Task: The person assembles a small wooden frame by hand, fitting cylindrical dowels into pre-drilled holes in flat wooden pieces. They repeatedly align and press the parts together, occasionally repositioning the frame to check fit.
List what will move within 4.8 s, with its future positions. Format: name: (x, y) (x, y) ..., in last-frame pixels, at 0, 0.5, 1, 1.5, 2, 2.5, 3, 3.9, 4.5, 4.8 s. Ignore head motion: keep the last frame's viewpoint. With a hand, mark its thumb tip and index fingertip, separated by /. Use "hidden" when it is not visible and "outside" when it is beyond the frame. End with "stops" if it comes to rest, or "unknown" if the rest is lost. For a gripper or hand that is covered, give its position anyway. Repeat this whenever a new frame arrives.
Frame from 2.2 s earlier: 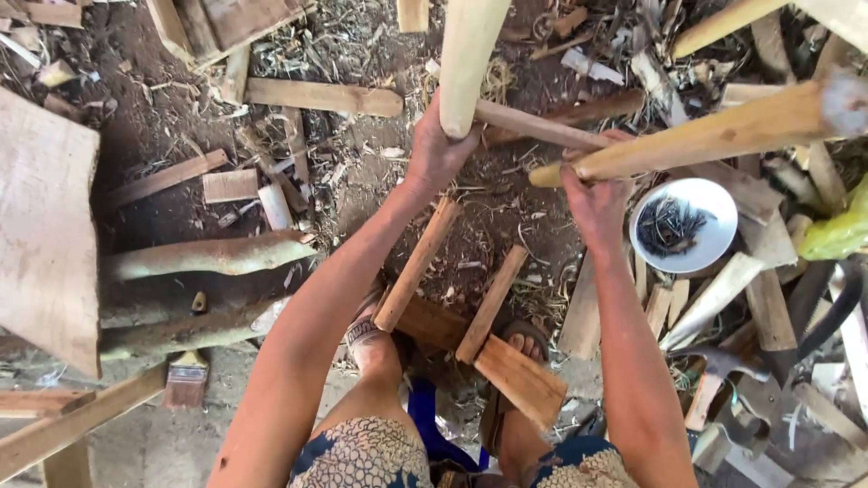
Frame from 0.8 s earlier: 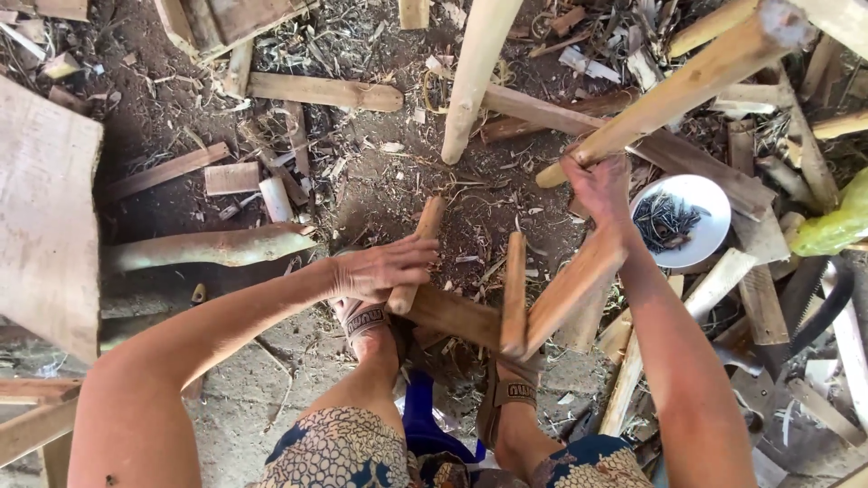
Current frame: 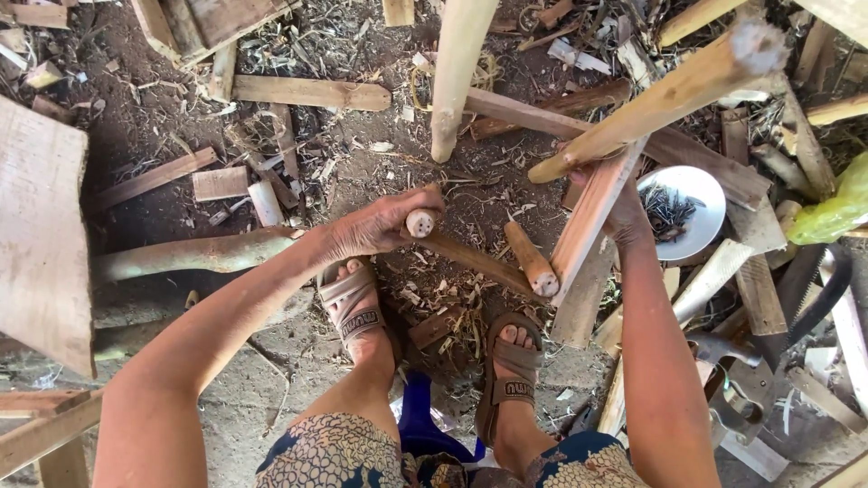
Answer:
wooden frame of two long poles with crossbar: (532, 118) (534, 121) (535, 121) (545, 95) (551, 79) (545, 79) (546, 84) (548, 80) (545, 78) (546, 72)
left hand: (425, 243)/(447, 208) (429, 245)/(449, 210) (433, 239)/(447, 208) (436, 241)/(448, 209) (435, 232)/(447, 201) (434, 251)/(444, 217) (407, 216)/(450, 201) (476, 103)/(473, 57) (441, 259)/(443, 200) (440, 250)/(436, 213)
right hand: (589, 168)/(590, 152) (656, 147)/(606, 113) (569, 163)/(596, 119) (585, 125)/(604, 105) (591, 106)/(610, 94) (587, 110)/(609, 97) (579, 116)/(604, 96) (587, 112)/(611, 88) (582, 106)/(607, 85) (586, 103)/(623, 68)

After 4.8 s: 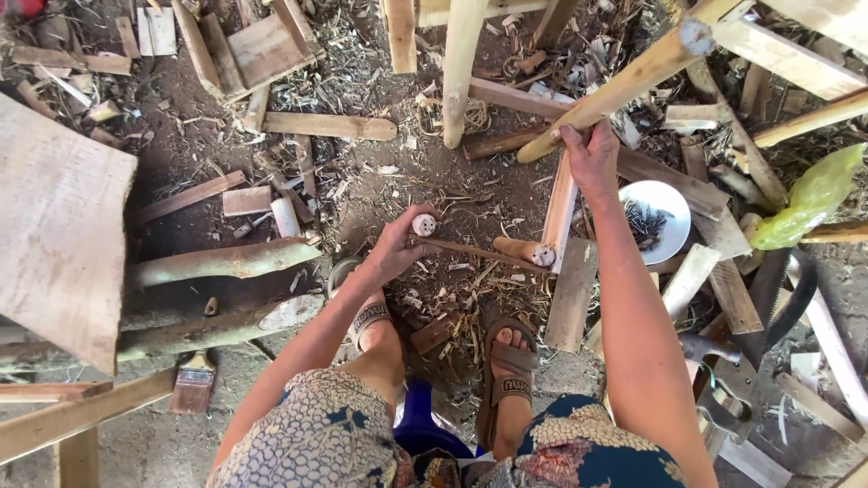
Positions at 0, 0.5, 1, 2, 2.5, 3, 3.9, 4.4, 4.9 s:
wooden frame of two long poles with crossbar: (523, 102) (521, 101) (522, 106) (516, 103) (499, 101) stops
left hand: (443, 248)/(439, 215) (440, 254)/(435, 222) (442, 258)/(438, 226) (461, 163)/(463, 138) (573, 154)/(580, 84) (568, 144)/(568, 114) (562, 148)/(557, 130) (568, 147)/(558, 127) (596, 142)/(581, 125)
right hand: (557, 123)/(582, 96) (560, 125)/(589, 97) (557, 130)/(584, 102) (555, 129)/(574, 108) (555, 131)/(564, 118) (560, 143)/(605, 111) (559, 162)/(567, 132) (551, 159)/(567, 126) (572, 145)/(562, 136)

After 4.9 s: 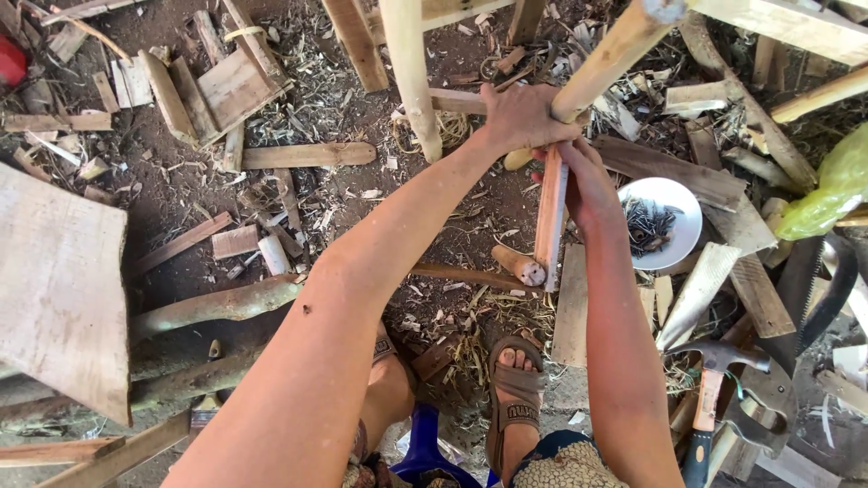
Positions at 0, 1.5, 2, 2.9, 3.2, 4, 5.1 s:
wooden frame of two long poles with crossbar: (480, 104) (474, 118) (479, 129) (484, 119) (474, 118) stops
wooden frame of two short legs with flat planks: (486, 278) (482, 299) stops
left hand: (587, 132)/(570, 114) (577, 142)/(557, 134) (585, 150)/(563, 146) (579, 149)/(556, 144) (557, 165)/(573, 140) (553, 160)/(571, 137) (561, 157)/(571, 131)
right hand: (557, 140)/(548, 130) (497, 175)/(517, 146) (525, 161)/(536, 130) (552, 158)/(571, 155) (544, 156)/(568, 155) (545, 152)/(567, 153) (545, 150)/(575, 128)

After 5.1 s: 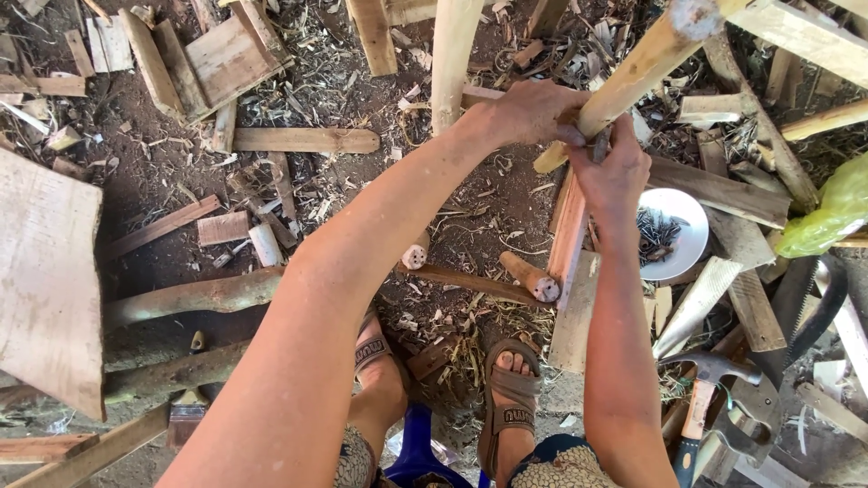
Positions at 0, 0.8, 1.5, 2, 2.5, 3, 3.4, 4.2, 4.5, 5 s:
wooden frame of two long poles with crossbar: (494, 98) (499, 103) (488, 101) (493, 103) (491, 96) (492, 99) (496, 98) (499, 96) (527, 108) (530, 101)
left hand: (576, 148)/(588, 122) (574, 136)/(581, 121) (533, 118)/(596, 100) (552, 130)/(593, 105) (552, 146)/(578, 121) (557, 155)/(570, 121) (559, 141)/(580, 116) (577, 137)/(589, 77) (431, 150)/(412, 117) (461, 127)/(460, 65)
right hand: (565, 142)/(599, 122) (579, 131)/(617, 83) (569, 184)/(605, 126) (555, 177)/(603, 119) (558, 175)/(600, 117) (567, 168)/(593, 126) (554, 153)/(606, 137) (568, 134)/(607, 130) (561, 135)/(601, 135) (566, 131)/(609, 137)

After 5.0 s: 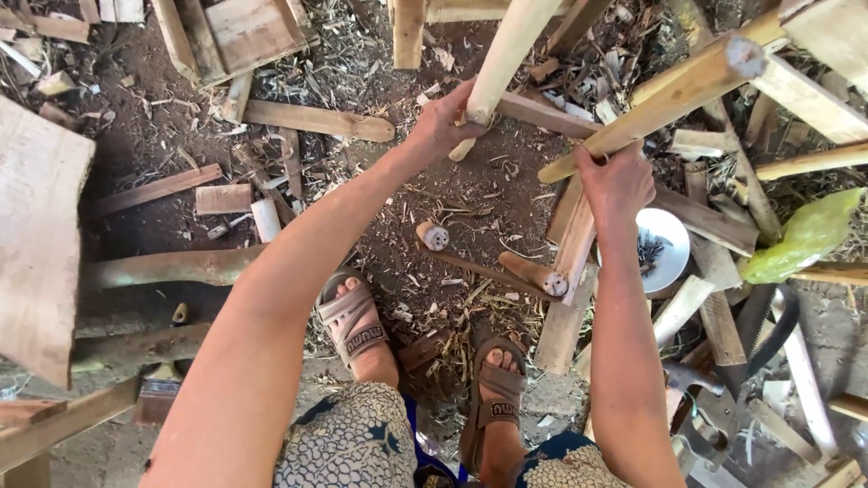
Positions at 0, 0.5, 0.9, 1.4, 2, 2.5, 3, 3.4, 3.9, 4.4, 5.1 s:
wooden frame of two long poles with crossbar: (549, 118) (553, 116) (555, 119) (553, 115) (553, 113) (546, 114) (544, 106) (546, 112) (541, 110) (539, 111) (531, 116)
wooden frame of two short legs with flat planks: (496, 277) (498, 277) (499, 280) (500, 280) (500, 280) (495, 282) (490, 278) (486, 279) (486, 277) (482, 271) (475, 283)
left hand: (479, 134)/(486, 75) (473, 133)/(482, 67) (404, 261)/(436, 220) (425, 250)/(437, 227) (415, 228)/(433, 215) (607, 167)/(601, 96) (611, 151)/(604, 113) (610, 154)/(603, 121) (620, 166)/(596, 125) (611, 155)/(596, 115) (608, 160)/(578, 151)
right hand: (580, 150)/(618, 159) (580, 149)/(617, 159) (579, 151)/(622, 156) (580, 151)/(617, 158) (583, 148)/(619, 157) (589, 151)/(624, 150) (607, 164)/(602, 154) (610, 167)/(598, 158) (605, 169)/(588, 162) (597, 163)/(590, 146) (584, 154)/(588, 128)

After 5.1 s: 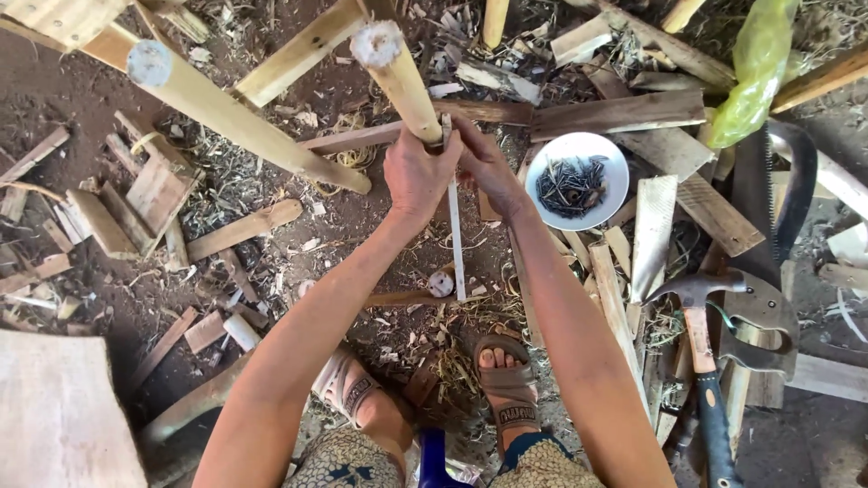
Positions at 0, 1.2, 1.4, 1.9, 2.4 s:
wooden frame of two long poles with crossbar: (366, 137) (321, 213) (337, 231) (326, 245) (319, 243)
wooden frame of two short legs with flat planks: (404, 297) (375, 288) (387, 306) (367, 319) (365, 319)
left hand: (459, 136)/(431, 141) (321, 206)/(330, 196) (348, 224)/(358, 214) (348, 245)/(351, 219) (351, 244)/(349, 220)
right hand: (448, 137)/(446, 112) (353, 193)/(355, 176) (386, 219)/(389, 198) (369, 243)/(371, 216) (353, 247)/(363, 219)

